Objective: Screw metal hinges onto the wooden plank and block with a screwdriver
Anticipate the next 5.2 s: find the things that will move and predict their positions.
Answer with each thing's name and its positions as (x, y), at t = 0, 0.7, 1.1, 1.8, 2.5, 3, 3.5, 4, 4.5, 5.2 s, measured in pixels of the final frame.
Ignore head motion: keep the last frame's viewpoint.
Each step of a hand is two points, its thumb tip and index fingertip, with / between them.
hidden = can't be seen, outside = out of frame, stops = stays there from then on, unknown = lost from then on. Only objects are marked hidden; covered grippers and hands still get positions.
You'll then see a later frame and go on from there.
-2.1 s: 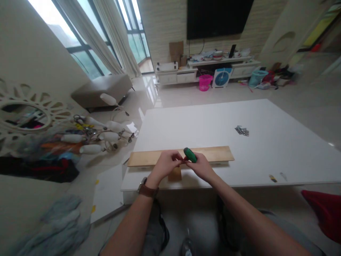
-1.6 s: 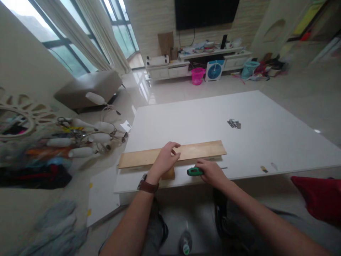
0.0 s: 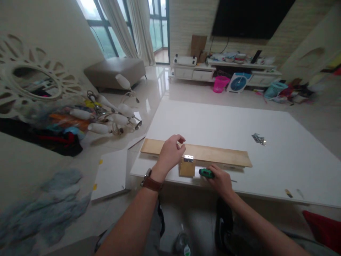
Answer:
green-handled screwdriver: (209, 174) (225, 146) (220, 139) (203, 142) (200, 142) (197, 142) (193, 143) (193, 140) (196, 144) (195, 142)
left hand: (185, 145)/(187, 143) (185, 162)/(179, 169) unknown
right hand: (211, 173)/(208, 172) (221, 148)/(222, 146) (215, 139)/(219, 138) (197, 144)/(201, 139) (196, 145)/(200, 141) (195, 145)/(195, 136) (194, 148)/(197, 137) (191, 153)/(191, 146) stops

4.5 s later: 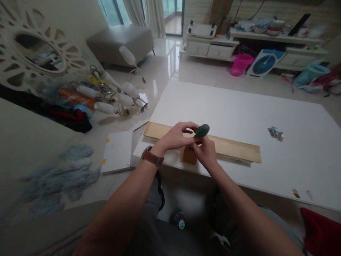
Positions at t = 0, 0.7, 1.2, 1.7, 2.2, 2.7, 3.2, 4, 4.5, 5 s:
left hand: (199, 141)/(201, 134) (202, 139)/(205, 130) (204, 137)/(200, 126) (202, 140)/(201, 128) (203, 139)/(204, 126) (203, 140)/(204, 126) (205, 139)/(205, 126) (203, 140)/(205, 129) (203, 139)/(203, 125) (204, 137)/(203, 124)

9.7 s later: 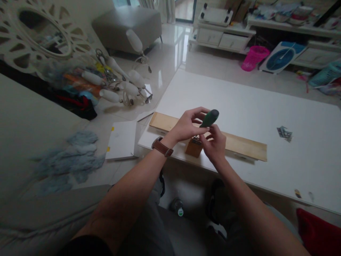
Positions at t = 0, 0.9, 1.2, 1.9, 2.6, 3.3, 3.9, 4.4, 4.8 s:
left hand: (212, 131)/(212, 117) (212, 131)/(210, 115) (213, 130)/(211, 114) (213, 130)/(210, 115) (214, 128)/(209, 115) (212, 129)/(210, 116) (213, 130)/(211, 117) (214, 127)/(210, 115) (202, 131)/(206, 117)

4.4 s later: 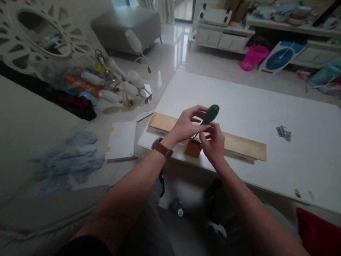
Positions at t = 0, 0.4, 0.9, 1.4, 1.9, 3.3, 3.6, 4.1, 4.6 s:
green-handled screwdriver: (208, 118) (211, 121) (219, 120) (240, 126) (219, 151) (209, 153) (211, 153) stops
left hand: (213, 127)/(209, 115) (201, 131)/(206, 117) (194, 137)/(196, 140) (194, 137)/(194, 139) stops
right hand: (200, 132)/(204, 125) (201, 131)/(204, 127) (206, 128)/(211, 125) (221, 128)/(227, 126) (214, 150)/(220, 153) (198, 155)/(194, 155) (199, 154)/(195, 154) stops

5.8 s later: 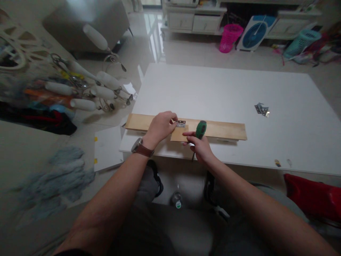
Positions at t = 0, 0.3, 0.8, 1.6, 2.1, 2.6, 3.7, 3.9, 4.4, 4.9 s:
green-handled screwdriver: (200, 133) (203, 133) (204, 131) (198, 135) (197, 139) (198, 139) (197, 138) (197, 137) (203, 135) (197, 129)
small wooden block with metal hinge: (180, 133) (181, 133) (183, 133) (178, 138) (178, 143) (181, 142) (177, 142) (177, 139) (185, 127) (188, 119)
left hand: (176, 123)/(177, 124) (178, 123)/(178, 125) (177, 123)/(178, 125) (174, 128)/(177, 130) (173, 131)/(175, 132) (173, 136)/(177, 137) (171, 119)/(173, 117) (171, 119)/(173, 117) (173, 118)/(175, 117) (173, 122)/(176, 120)
right hand: (187, 137)/(184, 135) (189, 137)/(187, 134) (192, 135)/(191, 133) (186, 141)/(184, 139) (186, 146)/(184, 143) (189, 145)/(188, 142) (186, 144)/(186, 144) (186, 143)/(184, 142) (189, 134)/(187, 132) (186, 129)/(187, 124)

